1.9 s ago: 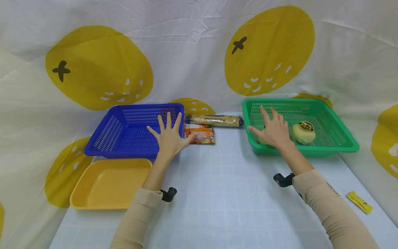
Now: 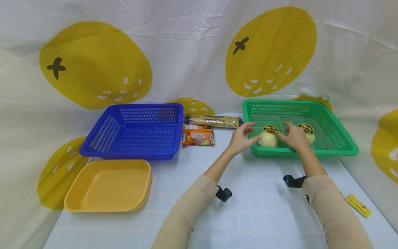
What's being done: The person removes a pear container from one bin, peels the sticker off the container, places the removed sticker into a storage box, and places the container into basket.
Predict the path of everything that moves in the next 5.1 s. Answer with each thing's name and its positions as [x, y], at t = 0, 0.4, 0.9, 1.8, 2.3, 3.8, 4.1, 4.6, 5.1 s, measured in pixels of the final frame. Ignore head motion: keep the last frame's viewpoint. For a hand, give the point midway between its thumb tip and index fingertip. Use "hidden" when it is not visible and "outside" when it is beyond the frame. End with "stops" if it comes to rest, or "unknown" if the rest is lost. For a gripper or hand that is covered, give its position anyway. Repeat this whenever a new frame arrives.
clear plastic container with pear: [269, 133] [269, 133] [269, 133] [270, 132] [270, 131] [272, 122] [272, 122] [267, 121] [261, 122]
round black and gold sticker: [271, 129] [271, 129] [271, 129] [271, 128] [272, 128] [277, 115] [276, 115] [270, 114] [263, 117]
left hand: [259, 130] [261, 129] [265, 134] [276, 133] [273, 135] [266, 128] [264, 126] [256, 125] [247, 129]
right hand: [281, 127] [281, 127] [283, 132] [286, 130] [285, 131] [292, 120] [291, 121] [286, 120] [281, 124]

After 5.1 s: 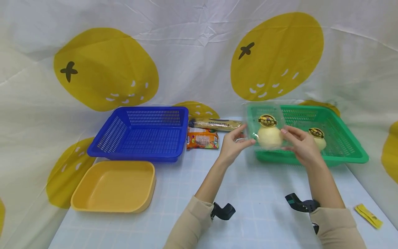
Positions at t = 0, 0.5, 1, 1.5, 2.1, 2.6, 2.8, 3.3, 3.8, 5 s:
clear plastic container with pear: [266, 126] [259, 130] [249, 135] [241, 141] [236, 148] [230, 155] [227, 158] [223, 162] [221, 166] [218, 172]
round black and gold sticker: [267, 121] [260, 125] [252, 130] [243, 136] [236, 144] [229, 150] [227, 152] [224, 157] [222, 162] [218, 167]
left hand: [251, 133] [243, 137] [234, 141] [224, 148] [218, 156] [211, 162] [209, 165] [207, 170] [204, 174] [200, 179]
right hand: [286, 129] [277, 134] [267, 140] [259, 146] [253, 155] [246, 161] [244, 163] [241, 169] [239, 174] [234, 179]

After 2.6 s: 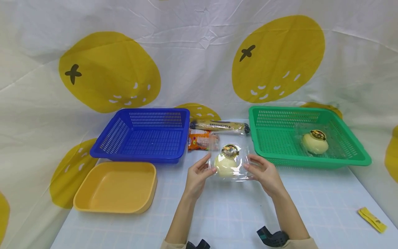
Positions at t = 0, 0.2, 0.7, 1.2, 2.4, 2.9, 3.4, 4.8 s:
clear plastic container with pear: [231, 156] [228, 159] [224, 164] [222, 168] [218, 174] stops
round black and gold sticker: [230, 151] [228, 153] [225, 159] [223, 163] [219, 168] stops
left hand: [212, 163] [210, 166] [207, 171] [205, 176] [201, 180] [200, 181] [201, 181] [213, 161]
right hand: [247, 162] [245, 165] [242, 171] [240, 175] [235, 181] [233, 182] [234, 180] [231, 172]

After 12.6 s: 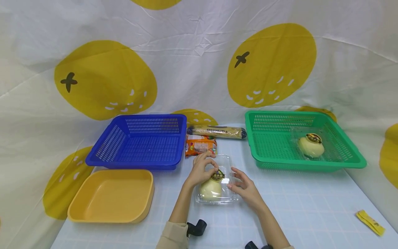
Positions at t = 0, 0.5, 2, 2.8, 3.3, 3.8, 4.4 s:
round black and gold sticker: [218, 175] [217, 175] [213, 175] [212, 173] [210, 173] [210, 172] [214, 169]
left hand: [217, 171] [215, 171] [213, 170] [212, 169] [211, 168] stops

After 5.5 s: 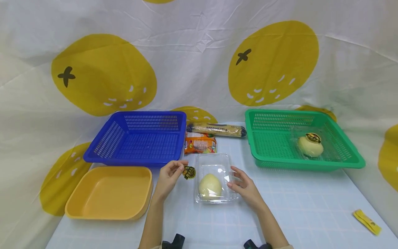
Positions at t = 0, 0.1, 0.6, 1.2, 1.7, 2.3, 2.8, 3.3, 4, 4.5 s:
round black and gold sticker: [189, 172] [181, 175] [145, 184] [110, 190] [104, 187] [106, 185] stops
left hand: [182, 170] [175, 172] [136, 182] [98, 190] [93, 186] [96, 185] [97, 182] [94, 178] [107, 174] [146, 173]

